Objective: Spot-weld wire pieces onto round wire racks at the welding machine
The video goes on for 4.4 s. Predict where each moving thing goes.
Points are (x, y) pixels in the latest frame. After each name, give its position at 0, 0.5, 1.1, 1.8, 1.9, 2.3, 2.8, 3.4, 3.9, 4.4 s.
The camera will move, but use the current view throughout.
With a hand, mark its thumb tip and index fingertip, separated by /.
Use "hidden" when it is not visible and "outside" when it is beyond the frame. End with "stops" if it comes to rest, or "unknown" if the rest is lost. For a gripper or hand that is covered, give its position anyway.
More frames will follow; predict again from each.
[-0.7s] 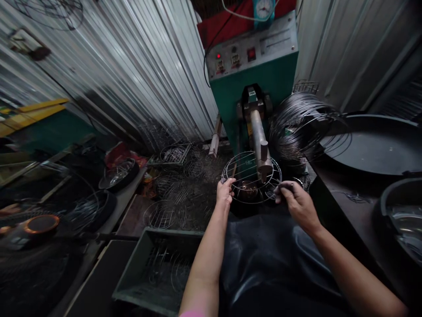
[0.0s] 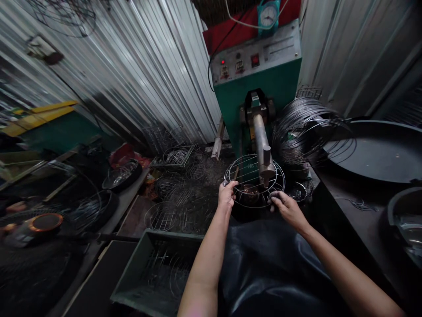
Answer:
right hand: (271, 196)/(269, 197) (271, 193)/(270, 194) (301, 225)/(299, 223) (265, 199)/(264, 200) (267, 198)/(265, 198) (274, 196)/(272, 196) (272, 200)/(269, 199) (269, 194)/(267, 193) (284, 202)/(279, 197) (262, 200)/(261, 199)

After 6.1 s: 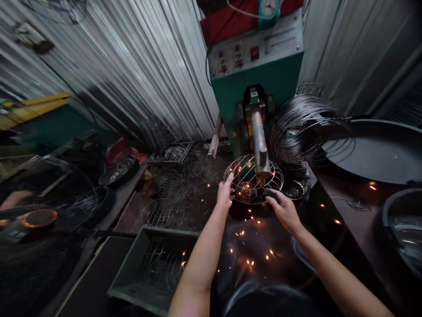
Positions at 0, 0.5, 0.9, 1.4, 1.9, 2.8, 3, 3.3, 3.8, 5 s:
round wire rack: (254, 180) (261, 183) (263, 184) (260, 191) (260, 199) (261, 202) stops
right hand: (269, 197)/(267, 191) (296, 231)/(293, 225) (295, 229)/(292, 225) (292, 225)/(291, 221) (294, 227)/(292, 223) (268, 194)/(268, 196) (266, 191)/(265, 192) (269, 196)/(268, 198) (272, 202)/(274, 204) (272, 201)/(271, 201)

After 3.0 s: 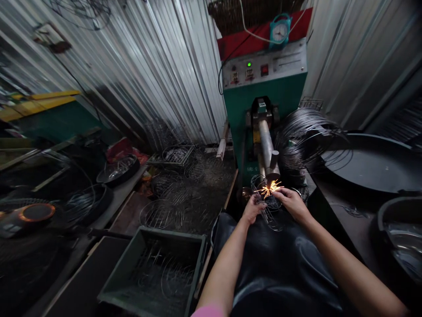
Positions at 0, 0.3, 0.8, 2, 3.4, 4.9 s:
right hand: (272, 192)/(271, 195) (274, 197)/(273, 200) (278, 204)/(278, 206) (278, 202)/(276, 203) (276, 197)/(274, 200) (276, 198)/(275, 200)

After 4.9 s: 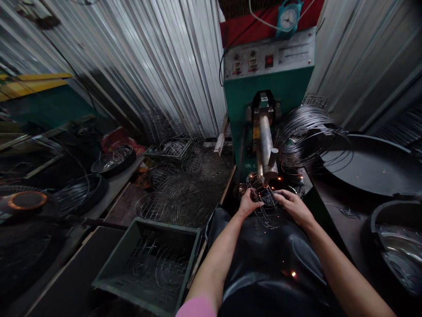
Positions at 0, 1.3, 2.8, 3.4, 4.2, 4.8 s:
left hand: (264, 204)/(256, 193) (260, 196)/(253, 190) (255, 196)/(256, 199) (252, 195)/(256, 200) (261, 208)/(258, 194) (262, 206)/(258, 191)
right hand: (272, 196)/(271, 198) (269, 192)/(268, 193) (279, 211)/(277, 212) (277, 207)/(274, 207) (273, 199)/(271, 201) (273, 198)/(273, 201)

